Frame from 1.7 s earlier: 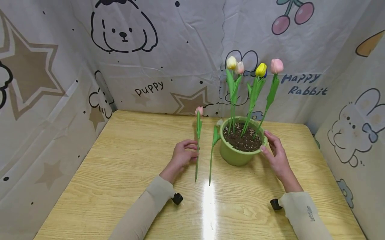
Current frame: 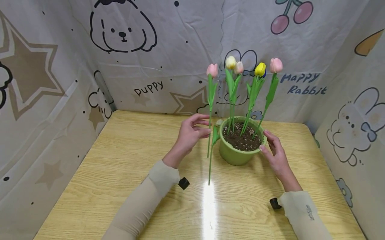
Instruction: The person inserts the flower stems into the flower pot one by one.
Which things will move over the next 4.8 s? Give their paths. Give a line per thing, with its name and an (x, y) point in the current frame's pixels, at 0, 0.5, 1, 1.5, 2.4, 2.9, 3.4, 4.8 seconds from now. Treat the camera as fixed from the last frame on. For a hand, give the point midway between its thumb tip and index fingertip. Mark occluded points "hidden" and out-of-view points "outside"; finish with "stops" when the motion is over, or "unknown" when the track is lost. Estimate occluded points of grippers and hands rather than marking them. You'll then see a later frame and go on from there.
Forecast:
pink tulip stem: (211, 107) (220, 97) (230, 90) (235, 87) (240, 95) (241, 100) (240, 100) (242, 105)
left hand: (210, 124) (218, 119) (227, 113) (233, 110) (236, 115) (237, 119) (236, 120) (236, 126)

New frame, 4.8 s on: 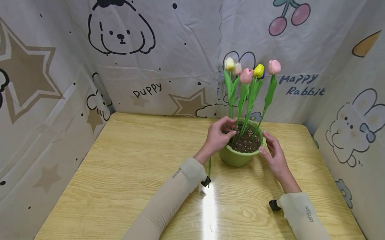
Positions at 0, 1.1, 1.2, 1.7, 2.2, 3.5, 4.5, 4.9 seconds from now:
white tulip stem: (210, 161) (210, 161) (210, 161) (210, 161) (210, 161) (210, 161) (214, 152) (213, 152)
left hand: (235, 127) (235, 132) (234, 132) (235, 132) (230, 125) (209, 152) stops

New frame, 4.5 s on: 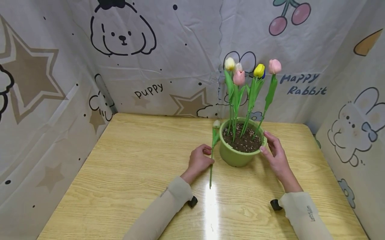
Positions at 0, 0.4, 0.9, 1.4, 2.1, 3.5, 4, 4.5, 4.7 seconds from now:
white tulip stem: (212, 150) (211, 150) (212, 149) (211, 145) (210, 139) (220, 107) (238, 93) (247, 91) (251, 91)
left hand: (212, 155) (211, 154) (211, 155) (210, 152) (208, 147) (214, 122) (231, 116) (241, 115) (244, 114)

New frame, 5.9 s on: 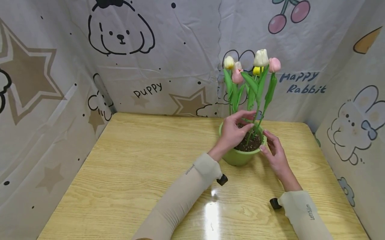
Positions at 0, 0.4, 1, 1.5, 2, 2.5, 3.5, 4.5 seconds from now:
white tulip stem: (259, 100) (259, 104) (259, 108) (258, 110) (256, 110) (257, 112) (258, 112) (255, 111)
left hand: (253, 119) (253, 123) (251, 126) (249, 129) stops

